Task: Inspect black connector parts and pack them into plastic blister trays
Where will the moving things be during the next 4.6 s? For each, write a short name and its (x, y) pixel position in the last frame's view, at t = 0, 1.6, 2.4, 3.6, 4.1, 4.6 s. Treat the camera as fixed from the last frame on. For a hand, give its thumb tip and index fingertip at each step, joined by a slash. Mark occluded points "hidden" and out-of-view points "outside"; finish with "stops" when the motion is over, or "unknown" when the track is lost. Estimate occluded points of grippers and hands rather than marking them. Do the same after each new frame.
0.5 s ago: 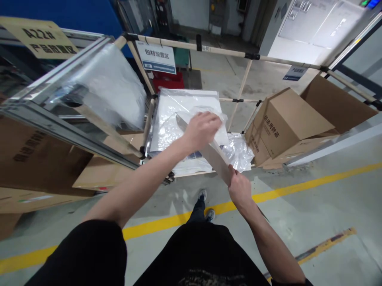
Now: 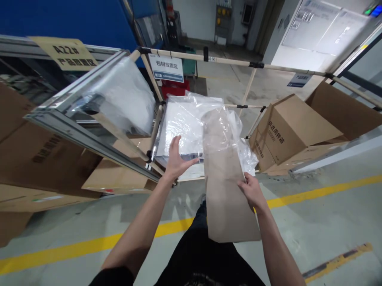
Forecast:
white cardboard sheet with brown back: (227, 181) (211, 174) (204, 183) (204, 184) (195, 182) (195, 181)
clear plastic bag: (221, 131) (204, 138) (202, 144) (204, 144) (197, 155) (197, 164)
left hand: (198, 153)/(180, 132) (194, 165)/(193, 159) unknown
right hand: (237, 182)/(234, 178) (220, 173)/(217, 169) (243, 176)/(247, 170) unknown

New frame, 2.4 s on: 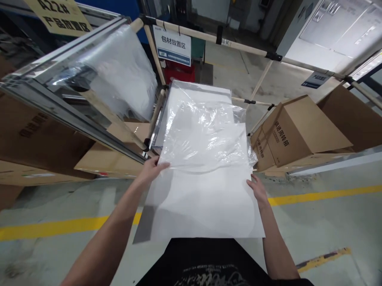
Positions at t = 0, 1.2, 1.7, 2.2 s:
white cardboard sheet with brown back: (204, 181) (205, 183) (195, 181) (196, 180)
clear plastic bag: (206, 139) (208, 139) (200, 152) (199, 162)

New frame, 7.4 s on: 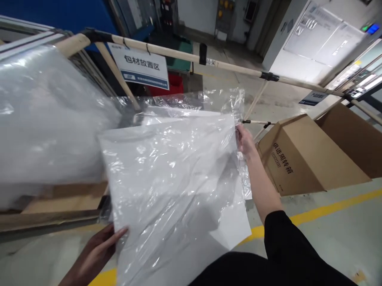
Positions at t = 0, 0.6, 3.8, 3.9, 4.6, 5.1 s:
white cardboard sheet with brown back: (176, 195) (189, 192) (183, 157) stops
clear plastic bag: (176, 183) (188, 186) (182, 157) stops
clear plastic bag: hidden hidden (241, 163) (246, 161) (356, 203) outside
left hand: (130, 230)/(129, 222) (133, 237)/(137, 242) unknown
right hand: (235, 123)/(231, 130) (238, 193)/(243, 197) (258, 151)/(257, 155) (268, 153)/(266, 156) outside outside

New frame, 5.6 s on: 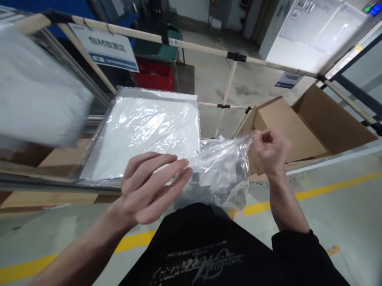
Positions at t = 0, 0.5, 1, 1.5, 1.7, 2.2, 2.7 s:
clear plastic bag: (222, 171) (206, 181) (215, 195) (224, 202) (229, 203) (252, 190) (248, 190)
left hand: (182, 175)/(193, 178) (202, 144)/(207, 144) (201, 186)/(199, 185) (197, 198)/(190, 201) (204, 216)/(200, 211) (241, 171)/(244, 170) (242, 183)/(242, 176)
right hand: (255, 132)/(259, 142) (207, 136)/(218, 129) (239, 190)/(238, 188) (254, 191)/(257, 195) (261, 195)/(262, 196) (261, 174)/(262, 175) (252, 175)/(256, 176)

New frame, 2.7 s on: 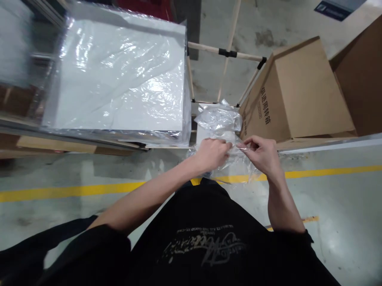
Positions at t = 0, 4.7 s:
clear plastic bag: (230, 163) (122, 85)
left hand: (225, 154)/(227, 146) (164, 200)/(170, 201)
right hand: (236, 145)/(243, 148) outside

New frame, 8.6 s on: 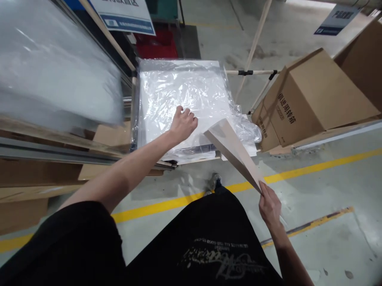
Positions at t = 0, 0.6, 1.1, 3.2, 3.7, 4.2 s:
clear plastic bag: (188, 103) (184, 109) (187, 115) (183, 111) (185, 103) (190, 123)
white cardboard sheet with brown back: (238, 155) (239, 160) (234, 161) (205, 128) (203, 133) (197, 147)
left hand: (195, 122)/(198, 127) (198, 109)/(198, 114) (190, 90)/(196, 95) (154, 156)/(154, 151) (155, 157)/(155, 151) unknown
right hand: (265, 194)/(259, 181) (268, 192)/(260, 177) (257, 188)/(251, 176) (213, 109)/(216, 110) (230, 104)/(232, 105) (237, 130)/(238, 120)

